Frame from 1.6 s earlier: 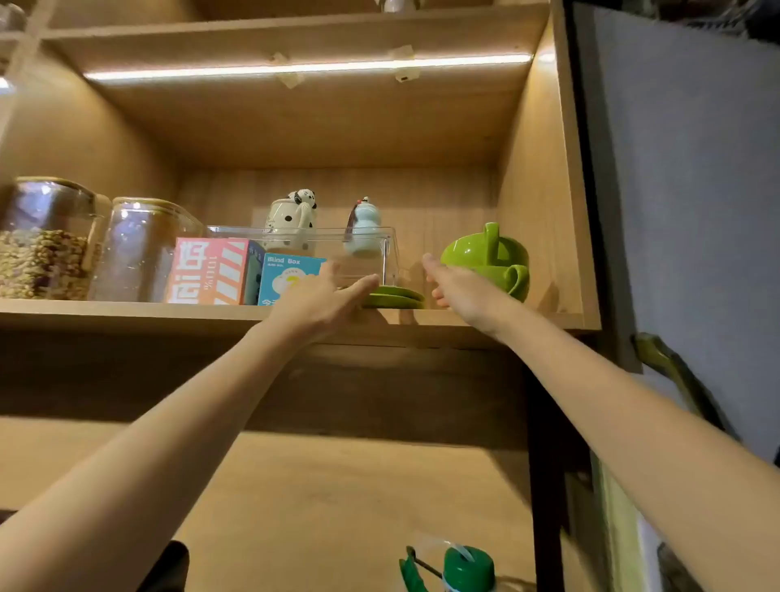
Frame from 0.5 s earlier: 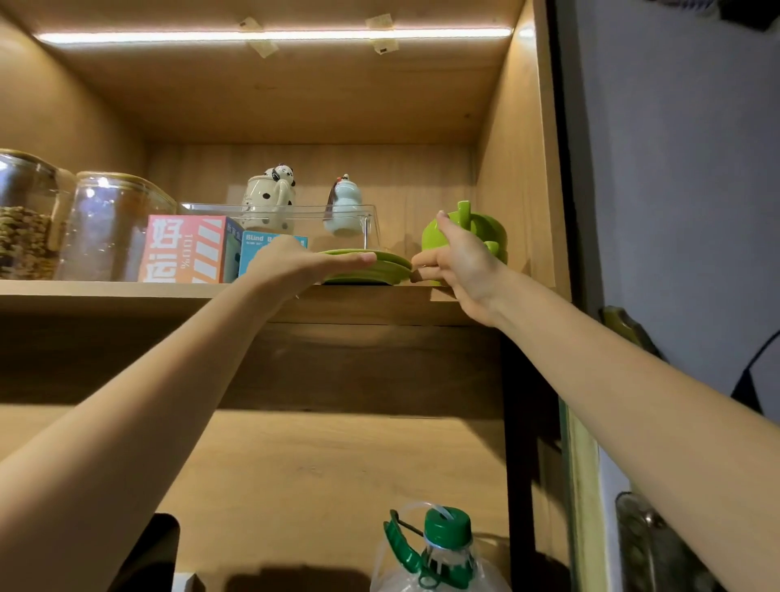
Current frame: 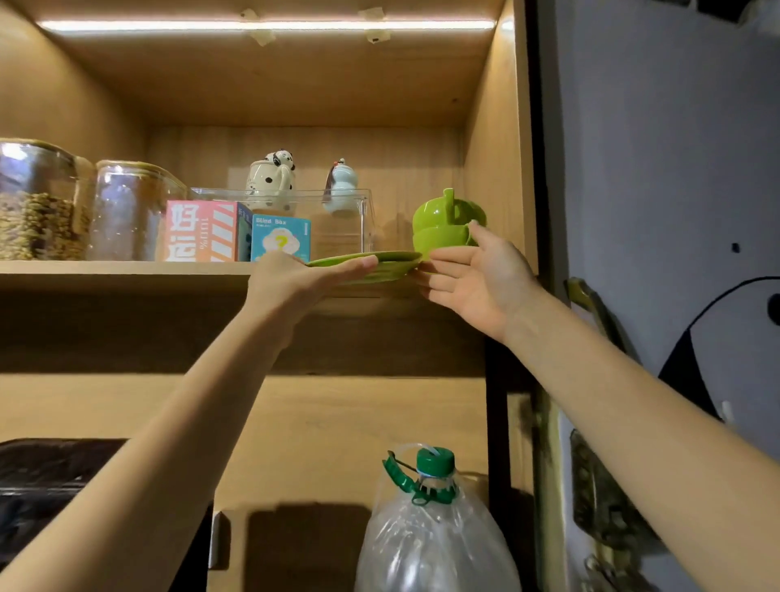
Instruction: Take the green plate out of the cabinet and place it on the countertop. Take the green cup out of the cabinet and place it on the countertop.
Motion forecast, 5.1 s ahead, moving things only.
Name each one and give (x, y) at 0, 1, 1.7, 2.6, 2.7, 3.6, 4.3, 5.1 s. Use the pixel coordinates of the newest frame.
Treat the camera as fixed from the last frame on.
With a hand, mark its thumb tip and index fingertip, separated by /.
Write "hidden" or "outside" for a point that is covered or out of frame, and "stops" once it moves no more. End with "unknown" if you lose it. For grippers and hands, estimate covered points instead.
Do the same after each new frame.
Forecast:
green saucer: (366, 259) outside outside outside stops
green saucer: (368, 271) outside hidden hidden hidden hidden hidden hidden
left hand: (384, 258)/(337, 272) outside outside outside outside (465, 445)/(448, 396) (442, 227)/(414, 198) (460, 235)/(432, 245)
right hand: (463, 227)/(427, 256) outside outside outside outside (458, 456)/(458, 393) (464, 248)/(481, 195) (464, 237)/(464, 231)

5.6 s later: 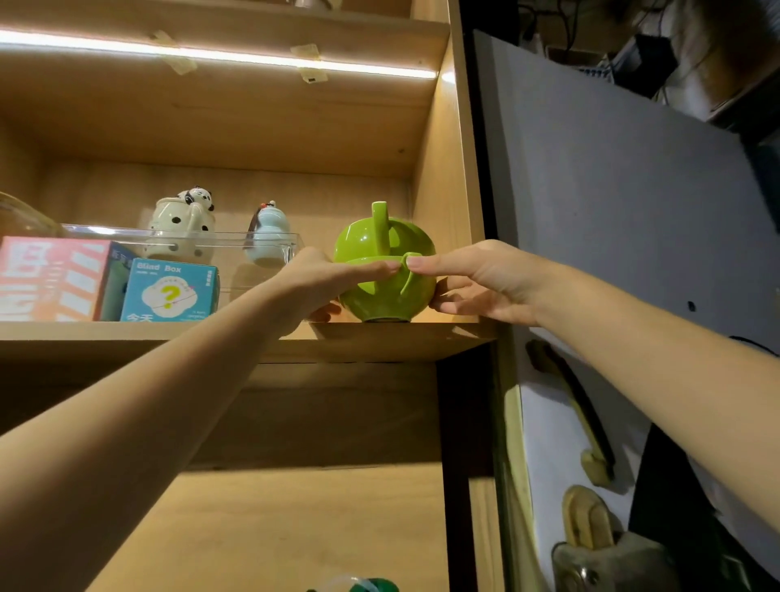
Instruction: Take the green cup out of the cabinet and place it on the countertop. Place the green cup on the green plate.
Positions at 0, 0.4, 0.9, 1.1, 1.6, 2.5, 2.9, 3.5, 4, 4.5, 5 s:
green cup: (383, 240) (377, 230) (372, 520) outside hidden hidden hidden hidden hidden hidden hidden
green cup: (386, 293) (382, 299) outside outside hidden hidden hidden hidden hidden hidden hidden
left hand: (392, 260)/(361, 281) (394, 250)/(349, 274) outside/(361, 527) outside unknown
right hand: (406, 270)/(410, 274) (412, 265)/(410, 275) outside/(434, 527) outside unknown

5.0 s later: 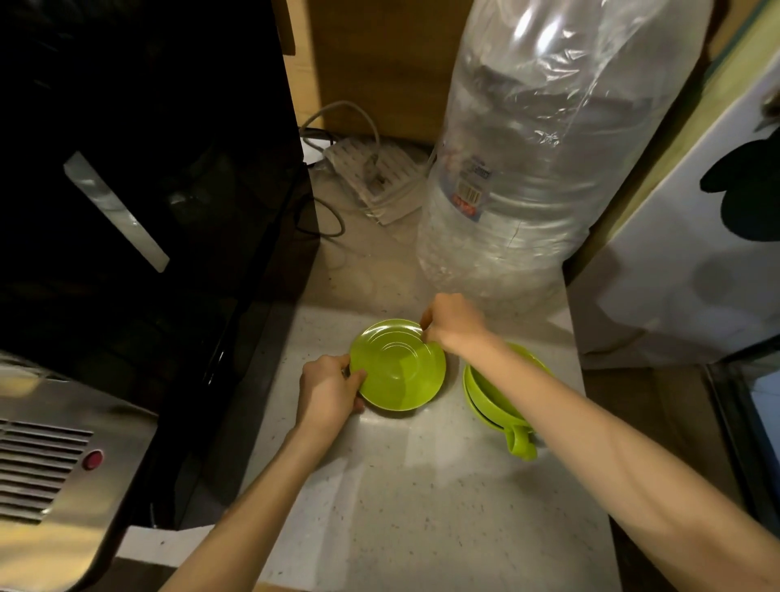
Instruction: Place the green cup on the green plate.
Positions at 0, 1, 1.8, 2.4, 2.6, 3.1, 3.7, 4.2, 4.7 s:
green saucer: (397, 364) (376, 461) stops
green cup: (506, 383) (506, 383) (506, 383) (513, 385) (513, 386) (440, 332) (393, 351) stops
left hand: (362, 368)/(364, 357) (335, 450)/(341, 432) (410, 406)/(408, 394) (488, 379)/(482, 360) (482, 384)/(491, 369) (408, 351)/(400, 316) (367, 370)/(351, 339) (367, 356)/(344, 330) (491, 407)/(484, 405)
right hand: (426, 331)/(419, 321) (419, 458)/(422, 450) (446, 408)/(443, 391) (547, 396)/(550, 403) (548, 407)/(552, 405) (475, 345)/(484, 330) (426, 359)/(427, 346) (436, 349)/(437, 336) (566, 374)/(560, 365)

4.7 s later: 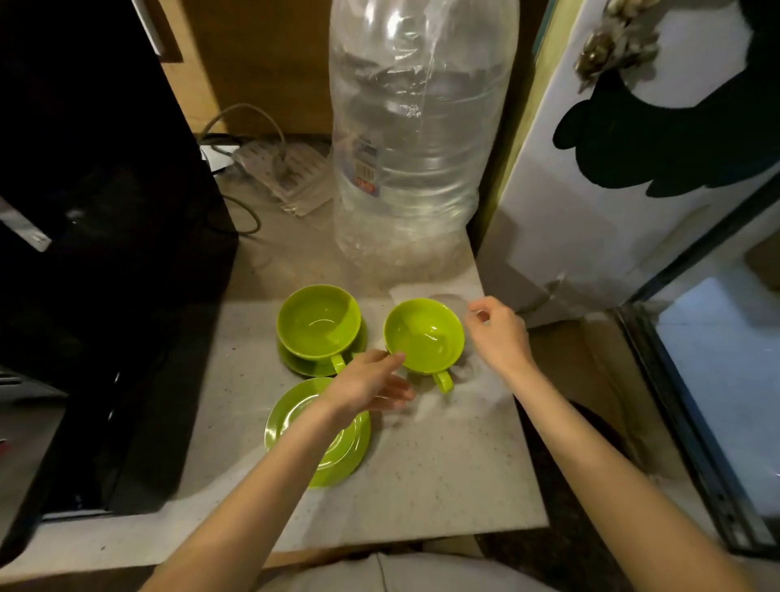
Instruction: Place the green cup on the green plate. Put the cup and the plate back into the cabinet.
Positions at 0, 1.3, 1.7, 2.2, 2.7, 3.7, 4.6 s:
green saucer: (319, 432) (319, 432) (319, 432) (319, 432) (327, 438) (313, 379) hidden
green cup: (424, 336) (289, 420) (299, 439) (306, 434) (310, 429) (287, 351) hidden
left hand: (406, 350)/(404, 354) (276, 439)/(264, 419) (287, 463)/(277, 440) (298, 461)/(285, 440) (273, 460)/(277, 463) (246, 383)/(249, 381) unknown
right hand: (470, 314)/(466, 309) (339, 393)/(343, 378) (347, 415)/(351, 398) (353, 413)/(357, 394) (368, 407)/(363, 413) (362, 354)/(367, 353) unknown

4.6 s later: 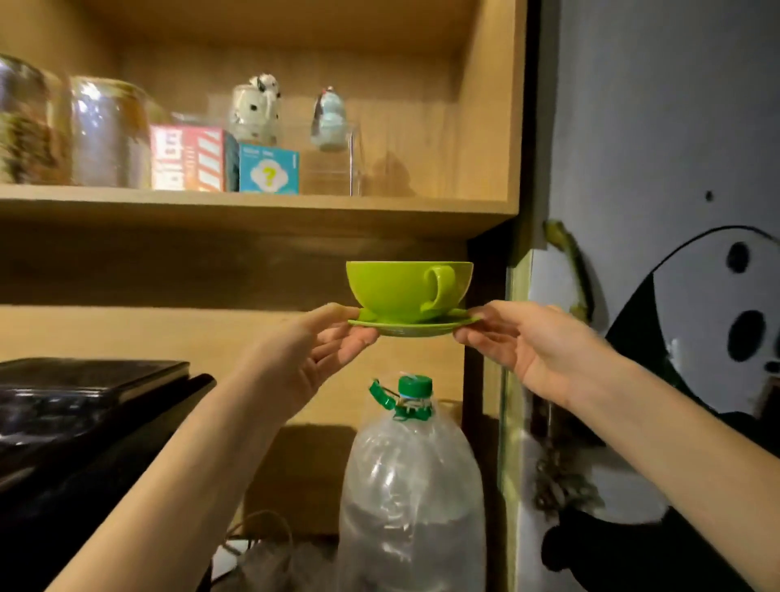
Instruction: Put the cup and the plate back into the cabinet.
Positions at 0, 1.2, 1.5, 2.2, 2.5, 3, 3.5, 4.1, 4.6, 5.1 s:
green saucer: (414, 325) (448, 185) stops
green cup: (408, 289) (446, 161) stops
right hand: (470, 312)/(467, 318) (494, 180)/(483, 185) (489, 172)/(477, 205) (469, 213)/(480, 174) (469, 217)/(480, 176) (474, 237)/(478, 194) (423, 428)/(416, 406) outside outside outside

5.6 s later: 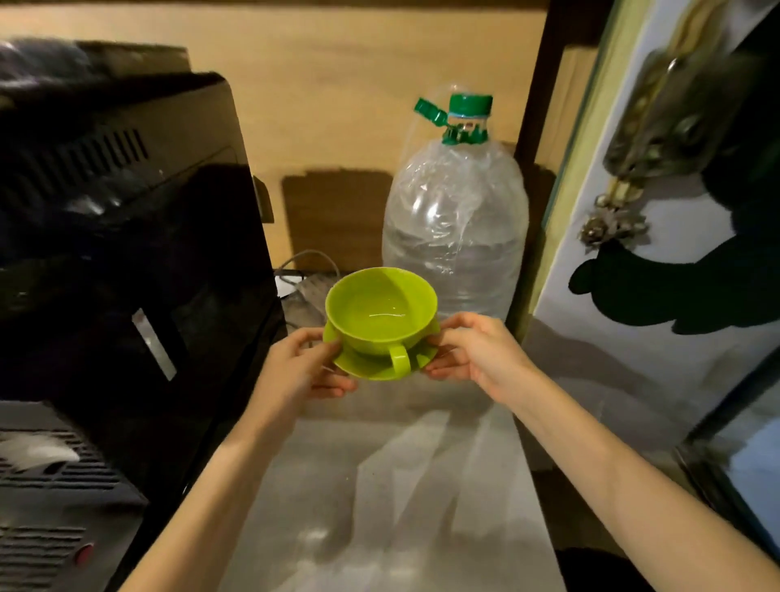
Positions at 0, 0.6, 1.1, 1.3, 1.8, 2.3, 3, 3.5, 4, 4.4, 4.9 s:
green saucer: (381, 356) outside outside outside outside outside outside outside outside outside outside
green cup: (381, 310) outside outside outside outside outside outside outside outside outside outside
left hand: (342, 336)/(348, 336) outside outside outside outside outside outside outside outside outside outside
right hand: (428, 341)/(432, 334) outside outside outside outside outside outside outside outside outside outside

